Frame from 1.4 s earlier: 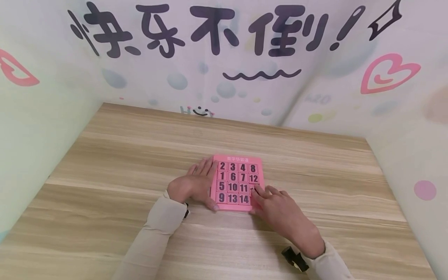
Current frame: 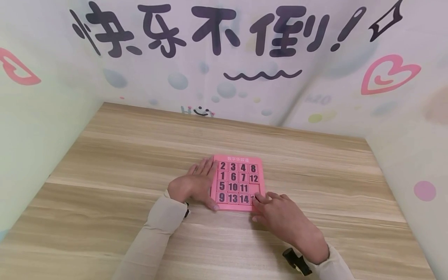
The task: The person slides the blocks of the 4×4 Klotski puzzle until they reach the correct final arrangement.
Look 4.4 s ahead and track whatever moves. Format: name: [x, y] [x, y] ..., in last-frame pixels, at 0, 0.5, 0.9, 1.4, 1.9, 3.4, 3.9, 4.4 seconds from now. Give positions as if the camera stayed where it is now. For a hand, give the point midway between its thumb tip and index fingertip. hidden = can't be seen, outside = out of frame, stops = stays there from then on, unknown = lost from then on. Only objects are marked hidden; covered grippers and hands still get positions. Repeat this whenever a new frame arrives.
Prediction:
pink number 12 tile: [254, 179] [254, 179] [254, 179] [254, 179] [254, 181] [255, 189] stops
right hand: [251, 208] [251, 207] [255, 188] [257, 183] [257, 185] [257, 193] [256, 183] [253, 175]

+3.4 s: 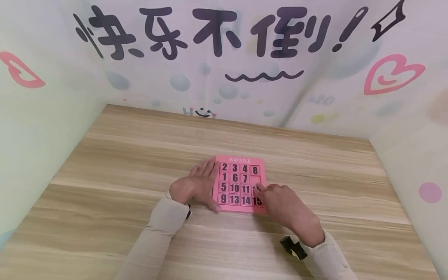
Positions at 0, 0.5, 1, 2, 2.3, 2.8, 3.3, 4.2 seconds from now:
pink number 8 tile: [255, 170] [255, 170] [255, 170] [255, 172] [256, 173] [255, 175] [255, 178] [256, 180]
right hand: [259, 195] [258, 185] [255, 176] stops

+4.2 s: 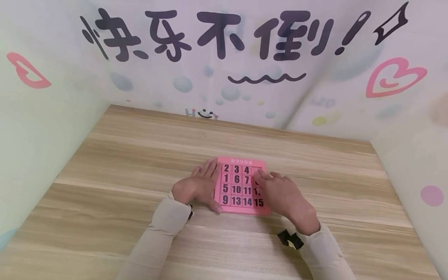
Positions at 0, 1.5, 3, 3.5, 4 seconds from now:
pink number 4 tile: [246, 170] [248, 170] [257, 170] hidden hidden
right hand: [255, 180] [246, 178] [254, 178] [245, 175] [230, 177]

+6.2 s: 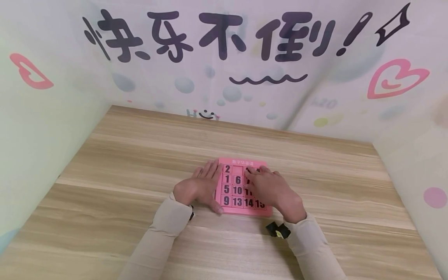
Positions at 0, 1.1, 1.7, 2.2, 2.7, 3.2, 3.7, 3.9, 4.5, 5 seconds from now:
pink number 2 tile: [227, 170] [228, 169] [234, 169] [237, 170] stops
pink number 1 tile: [227, 180] [227, 180] [227, 180] [227, 180] [227, 180] [228, 178] [228, 174] [228, 173] stops
right hand: [243, 178] [225, 180] [229, 180] [232, 179] [229, 182] [224, 189] [224, 184] [224, 183] [225, 180] [225, 187]

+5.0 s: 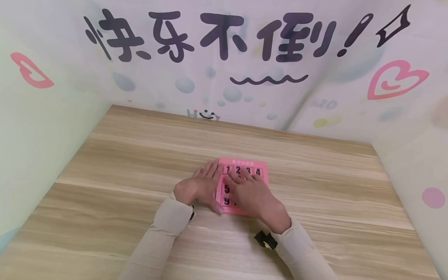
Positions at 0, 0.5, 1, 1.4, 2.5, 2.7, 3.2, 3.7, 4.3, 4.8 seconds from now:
pink number 5 tile: [227, 189] [227, 189] [227, 186] [227, 183] [227, 180] stops
pink number 9 tile: [227, 201] [227, 201] [227, 201] [227, 201] [227, 201] [227, 201] [227, 200] [227, 199] [227, 198] [227, 192]
right hand: [225, 187] [224, 202] [223, 199] [225, 196] [225, 194] [225, 201] [224, 214] unknown

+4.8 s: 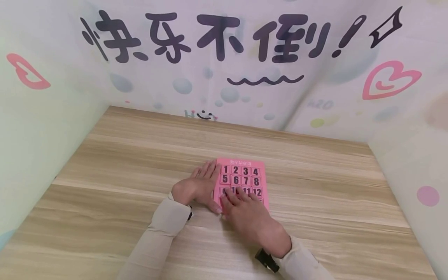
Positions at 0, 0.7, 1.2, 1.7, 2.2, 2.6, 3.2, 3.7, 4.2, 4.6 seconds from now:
pink number 13 tile: hidden hidden [235, 202] [235, 202] [232, 202] [228, 202] [226, 202] stops
right hand: [220, 206] [222, 202] [237, 201] [240, 212] [236, 212] [233, 211] unknown

